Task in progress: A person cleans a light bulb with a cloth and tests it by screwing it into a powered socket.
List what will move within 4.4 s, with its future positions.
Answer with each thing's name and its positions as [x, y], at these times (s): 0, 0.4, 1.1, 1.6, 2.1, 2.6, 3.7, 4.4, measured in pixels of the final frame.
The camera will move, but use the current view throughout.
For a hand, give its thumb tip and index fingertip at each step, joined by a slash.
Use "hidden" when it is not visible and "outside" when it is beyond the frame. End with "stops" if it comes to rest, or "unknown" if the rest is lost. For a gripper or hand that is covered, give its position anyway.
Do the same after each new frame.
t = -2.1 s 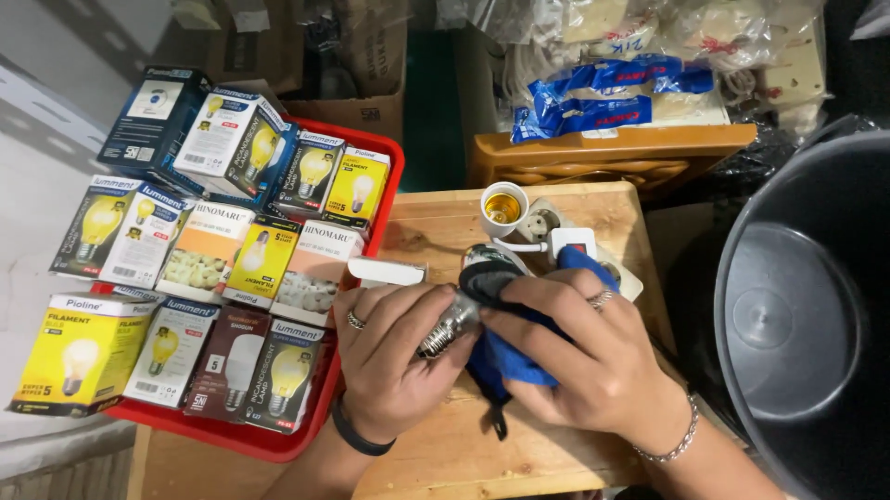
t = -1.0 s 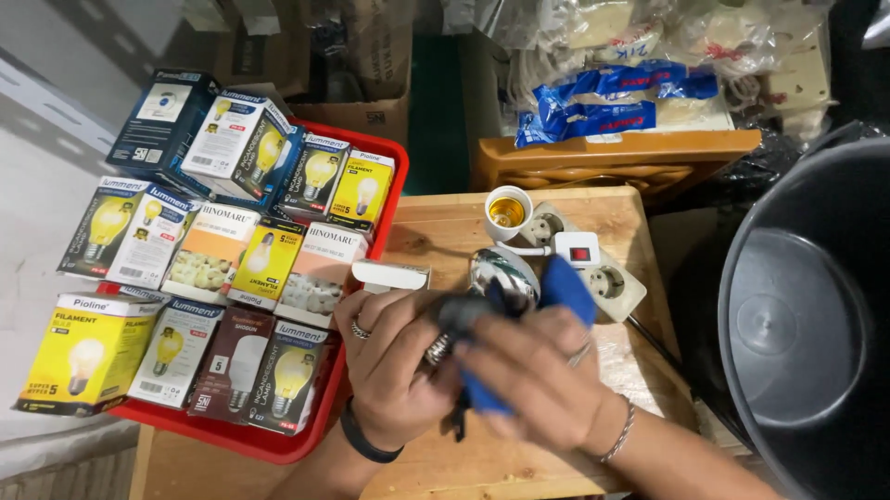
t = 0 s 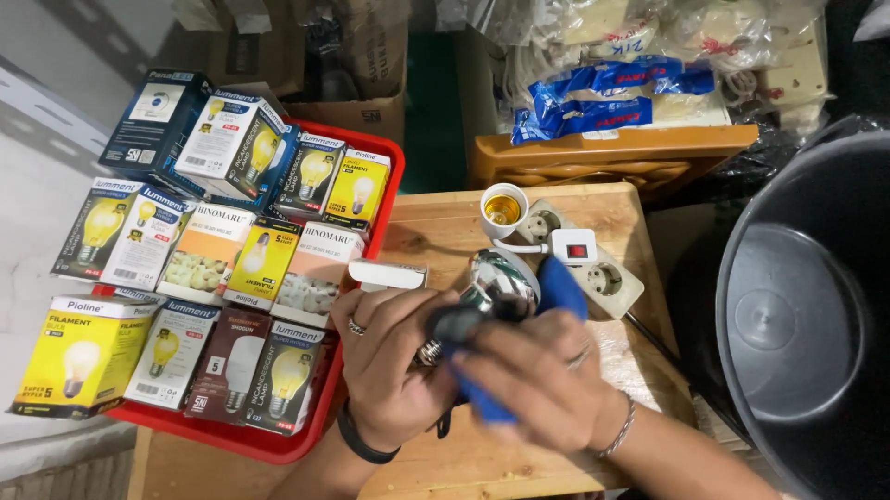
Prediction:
silver reflector light bulb: [487, 294] [476, 291] [488, 290] [476, 340] [505, 308] [489, 293] [491, 286] [474, 284]
blue and grey cloth: [498, 343] [501, 340] [491, 359] [506, 342] [543, 340] [496, 328] [488, 330] [481, 334]
left hand: [464, 341]/[452, 300] [456, 322]/[435, 300] [475, 340]/[479, 300] [484, 363]/[468, 322] [520, 359]/[477, 286] [491, 333]/[455, 280] [485, 336]/[455, 281] [492, 345]/[444, 282]
right hand: [484, 418]/[465, 357] [489, 398]/[465, 340] [506, 399]/[474, 351] [477, 379]/[477, 317] [559, 286]/[543, 240] [496, 345]/[480, 323] [487, 351]/[477, 328] [494, 363]/[477, 344]

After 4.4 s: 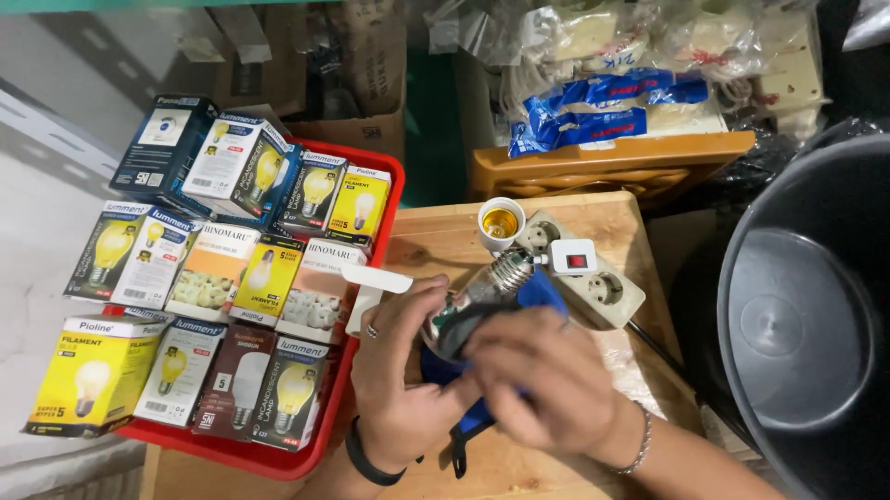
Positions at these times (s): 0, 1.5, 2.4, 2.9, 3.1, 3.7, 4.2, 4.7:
silver reflector light bulb: [473, 297] [471, 317] [467, 336] [464, 338] [464, 339] [464, 322] [461, 313] [441, 337]
blue and grey cloth: [480, 347] [514, 358] [534, 358] [526, 369] [523, 369] [505, 375] [479, 375] [505, 373]
left hand: [492, 358]/[444, 296] [485, 350]/[437, 309] [475, 397]/[438, 301] [489, 376]/[438, 307] [486, 381]/[439, 311] [486, 370]/[432, 301] [472, 370]/[428, 296] [466, 376]/[403, 298]
right hand: [493, 377]/[476, 358] [529, 301]/[534, 275] [579, 307]/[494, 279] [556, 345]/[528, 285] [536, 340]/[521, 298] [507, 351]/[491, 317] [476, 378]/[472, 357] [499, 357]/[496, 302]

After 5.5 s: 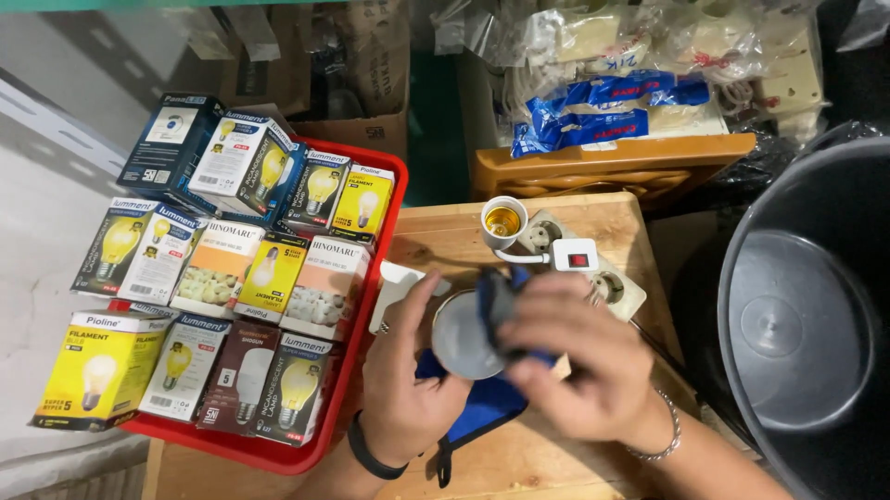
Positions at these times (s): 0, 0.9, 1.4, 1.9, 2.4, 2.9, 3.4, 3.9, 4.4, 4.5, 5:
silver reflector light bulb: [466, 335] [465, 320] [477, 318] [533, 295] [586, 255] [591, 219] [550, 165] [527, 178] [522, 180] stops
blue and grey cloth: [494, 375] [491, 376] [497, 381] [497, 381] [514, 347] [510, 330] [516, 355] stops
white bulb socket with switch: [503, 221] [503, 221] [503, 221] [503, 221] [503, 221] [503, 221] [502, 225] [496, 231] [495, 234] stops
left hand: [475, 345]/[434, 277] [474, 335]/[436, 275] [481, 338]/[449, 281] [474, 341]/[463, 304] [527, 366]/[526, 314] [508, 348]/[502, 300] [532, 244]/[483, 194] [523, 238]/[494, 197] [522, 240]/[491, 199] [521, 241]/[489, 200] [522, 241]/[496, 205]
right hand: [513, 371]/[505, 337] [502, 369]/[496, 348] [464, 376]/[473, 272] [523, 355]/[541, 245] [586, 305]/[607, 200] [593, 264]/[613, 169] [525, 202]/[559, 119] [528, 221]/[522, 114] [522, 232]/[526, 135] [522, 244]/[528, 138] [527, 230]/[523, 139]

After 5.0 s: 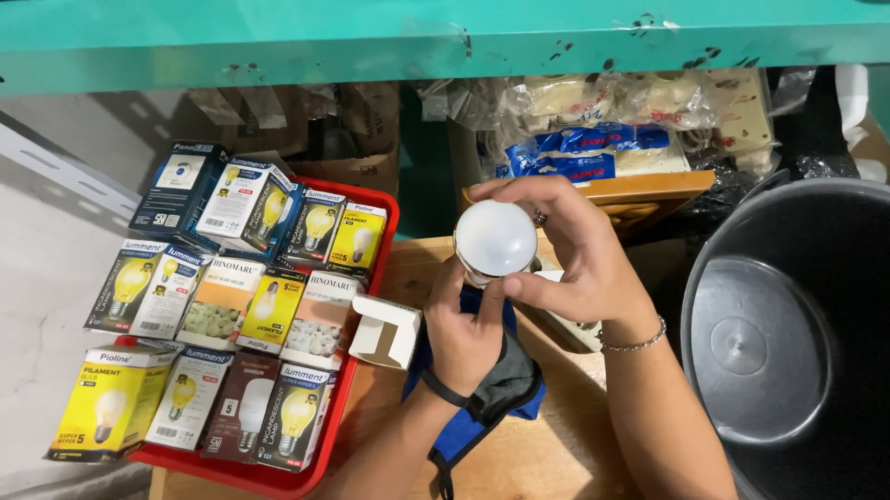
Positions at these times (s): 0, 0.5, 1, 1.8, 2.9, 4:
right hand: [502, 282]/[498, 202] [500, 296]/[505, 200] [514, 274]/[516, 208] [505, 293]/[507, 190] [505, 284]/[504, 173] [502, 294]/[498, 189]

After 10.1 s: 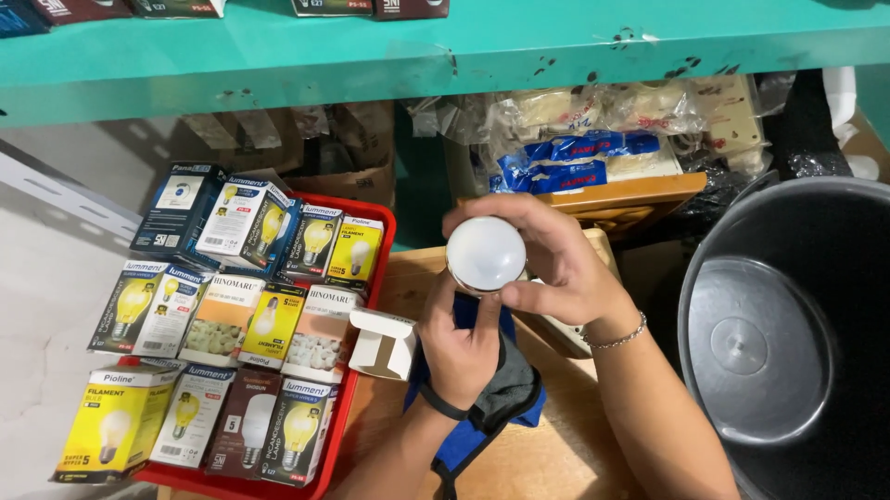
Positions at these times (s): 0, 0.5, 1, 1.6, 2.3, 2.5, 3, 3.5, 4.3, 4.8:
left hand: [501, 281]/[473, 256] [502, 280]/[473, 255] [498, 286]/[470, 259] [497, 284]/[464, 258] [498, 279]/[469, 254] [490, 297]/[448, 271] [487, 295]/[458, 270] [488, 297]/[458, 271] [489, 295]/[458, 268] [501, 284]/[469, 259]
right hand: [496, 304]/[463, 210] [489, 307]/[480, 216] [483, 307]/[481, 214] [544, 296]/[546, 287] [543, 307]/[550, 304] [556, 306]/[555, 317] [546, 305]/[550, 304] [546, 300]/[552, 306] [548, 298]/[557, 307] [547, 281]/[546, 283]

